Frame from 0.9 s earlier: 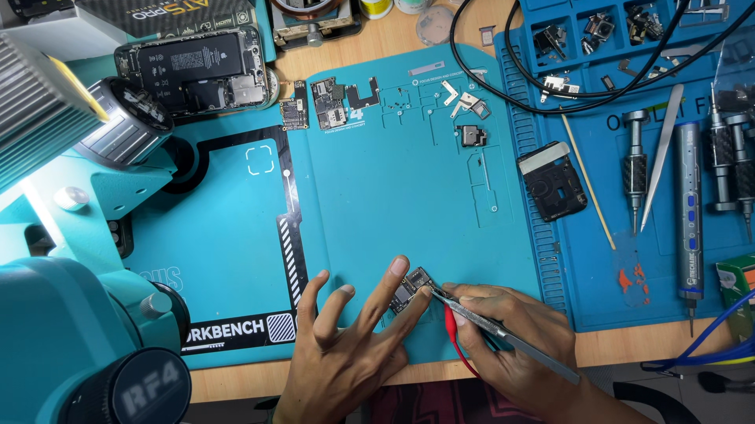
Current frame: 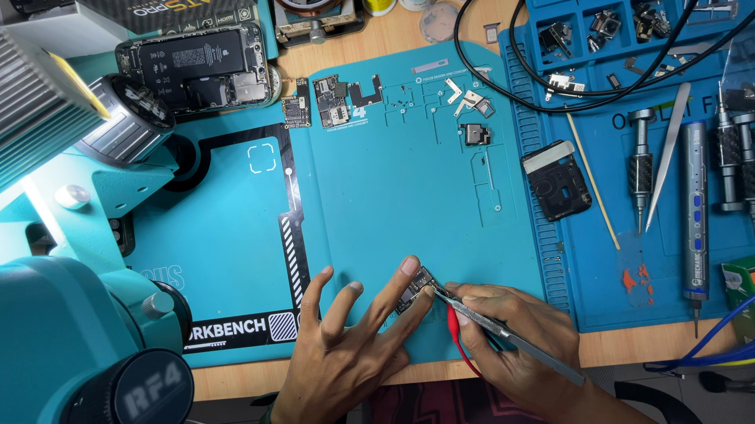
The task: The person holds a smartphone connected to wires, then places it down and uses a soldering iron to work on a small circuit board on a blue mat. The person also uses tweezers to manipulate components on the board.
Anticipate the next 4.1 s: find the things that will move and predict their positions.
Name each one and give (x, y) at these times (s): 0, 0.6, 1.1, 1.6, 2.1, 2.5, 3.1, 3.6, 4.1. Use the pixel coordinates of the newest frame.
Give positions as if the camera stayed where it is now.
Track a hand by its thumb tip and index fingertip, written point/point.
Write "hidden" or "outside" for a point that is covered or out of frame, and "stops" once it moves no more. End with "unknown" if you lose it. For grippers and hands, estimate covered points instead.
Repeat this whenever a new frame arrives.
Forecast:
left hand: (406, 324)/(427, 295) (399, 328)/(427, 298) (402, 327)/(426, 296) (399, 328)/(427, 296) (420, 354)/(407, 301) (431, 357)/(414, 300) (429, 361)/(417, 305) (437, 364)/(429, 306) (441, 359)/(432, 298)

